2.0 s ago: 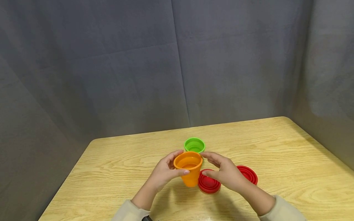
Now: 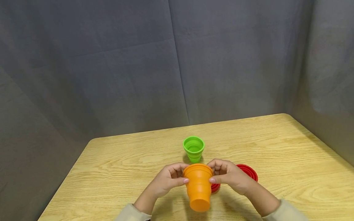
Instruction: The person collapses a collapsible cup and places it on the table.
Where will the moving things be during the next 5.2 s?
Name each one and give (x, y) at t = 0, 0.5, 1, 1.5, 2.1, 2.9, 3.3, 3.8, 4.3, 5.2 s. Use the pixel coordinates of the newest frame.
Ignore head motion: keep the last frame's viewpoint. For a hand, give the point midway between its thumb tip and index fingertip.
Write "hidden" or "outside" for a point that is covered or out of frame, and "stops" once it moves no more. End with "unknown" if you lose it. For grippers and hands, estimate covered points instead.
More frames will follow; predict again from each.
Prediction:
orange collapsible cup: (199, 187) (199, 183) (197, 173) (196, 172) (195, 171) (196, 179) (196, 182) (195, 176) stops
left hand: (191, 170) (192, 170) (191, 163) (191, 162) (188, 163) (190, 171) (193, 173) (190, 168) (191, 164) (188, 167)
right hand: (207, 172) (205, 172) (204, 167) (201, 167) (202, 165) (203, 173) (202, 177) (200, 171) (200, 169) (200, 167)

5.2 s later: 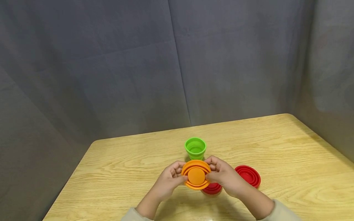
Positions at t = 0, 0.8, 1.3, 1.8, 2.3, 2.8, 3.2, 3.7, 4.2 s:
orange collapsible cup: (196, 175) (196, 176) (194, 175) (196, 171) (194, 170) (191, 170) (185, 173) (181, 176) (179, 180)
left hand: (190, 168) (190, 169) (189, 170) (189, 165) (191, 164) (190, 165) (185, 167) (182, 170) (181, 173)
right hand: (202, 168) (202, 166) (201, 168) (202, 166) (199, 166) (199, 166) (206, 158) (205, 147) (200, 144)

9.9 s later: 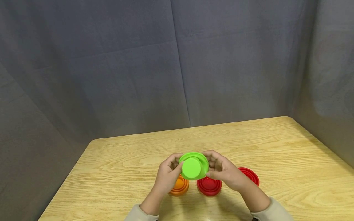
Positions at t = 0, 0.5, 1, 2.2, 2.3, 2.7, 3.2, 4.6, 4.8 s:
green collapsible cup: (194, 166) (193, 167) (195, 167) (196, 166) (196, 166) (195, 167) (197, 171) (198, 179) (198, 178)
left hand: (186, 157) (186, 158) (188, 159) (189, 159) (188, 158) (187, 159) (188, 163) (193, 169) (193, 170)
right hand: (201, 162) (200, 163) (200, 160) (202, 159) (202, 159) (203, 160) (204, 163) (202, 172) (202, 172)

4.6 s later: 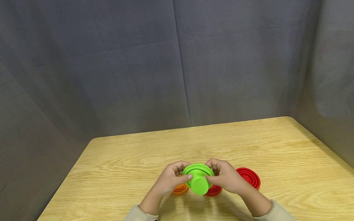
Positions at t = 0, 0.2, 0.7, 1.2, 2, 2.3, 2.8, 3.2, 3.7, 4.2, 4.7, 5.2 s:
green collapsible cup: (199, 179) (198, 178) (197, 176) (197, 174) (195, 170) (195, 170) (195, 168) (198, 171) (197, 171) (199, 165) (198, 163) (199, 161)
left hand: (193, 169) (193, 170) (192, 167) (192, 163) (190, 162) (189, 160) (189, 160) (190, 164) (191, 165) (193, 161) (193, 157) (193, 157)
right hand: (202, 172) (202, 172) (203, 168) (201, 169) (199, 163) (199, 162) (201, 163) (203, 165) (203, 165) (205, 160) (206, 158) (205, 156)

